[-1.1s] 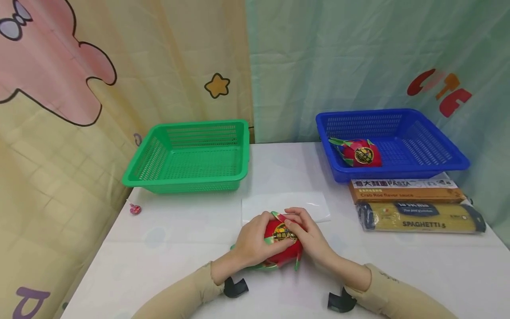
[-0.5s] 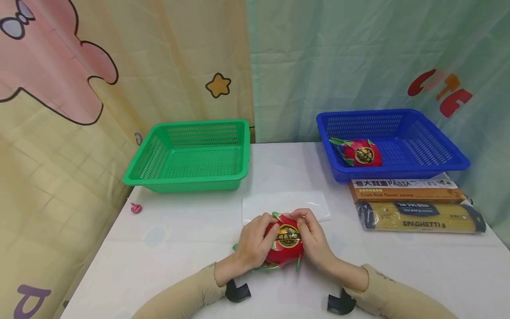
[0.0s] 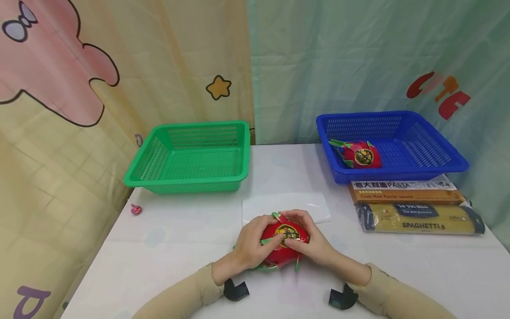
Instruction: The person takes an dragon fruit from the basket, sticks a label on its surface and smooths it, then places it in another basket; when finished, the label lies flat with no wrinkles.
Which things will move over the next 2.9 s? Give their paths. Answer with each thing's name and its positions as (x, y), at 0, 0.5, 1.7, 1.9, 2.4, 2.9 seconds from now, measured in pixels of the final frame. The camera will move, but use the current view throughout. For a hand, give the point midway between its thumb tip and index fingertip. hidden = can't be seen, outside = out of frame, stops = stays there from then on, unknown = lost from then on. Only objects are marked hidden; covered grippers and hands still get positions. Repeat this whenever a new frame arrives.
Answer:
red dragon fruit with round label: (278, 242) (280, 242) (318, 217) (360, 178) (411, 120) (406, 140)
left hand: (279, 231) (277, 229) (280, 200) (279, 160) (323, 161) (338, 168)
right hand: (284, 227) (287, 226) (327, 212) (372, 173) (428, 115) (418, 133)

